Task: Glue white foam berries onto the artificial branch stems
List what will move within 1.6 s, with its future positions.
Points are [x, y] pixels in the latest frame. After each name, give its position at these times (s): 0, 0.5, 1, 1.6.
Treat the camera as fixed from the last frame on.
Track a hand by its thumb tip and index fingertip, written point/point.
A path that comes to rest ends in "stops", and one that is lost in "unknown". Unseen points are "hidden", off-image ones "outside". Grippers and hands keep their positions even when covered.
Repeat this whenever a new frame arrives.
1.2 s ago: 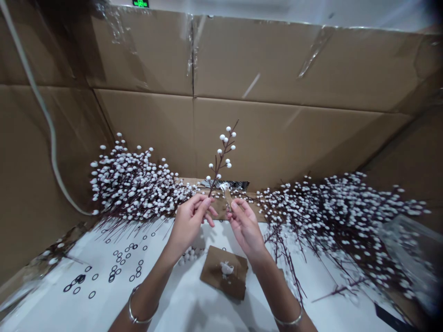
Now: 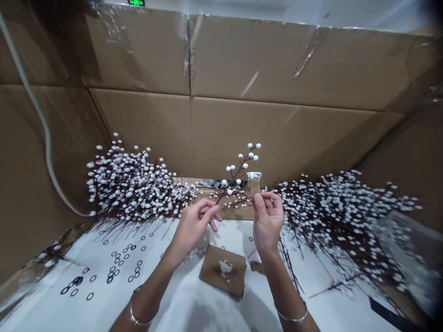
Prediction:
brown branch stem with white berries: [237, 173] [238, 173] [241, 182] [243, 182]
small cardboard strip with white glue: [255, 185] [259, 184] [288, 180] [274, 181]
right hand: [259, 197]/[263, 196] [262, 196]/[267, 197] [290, 190]/[296, 193] [278, 191]/[283, 192]

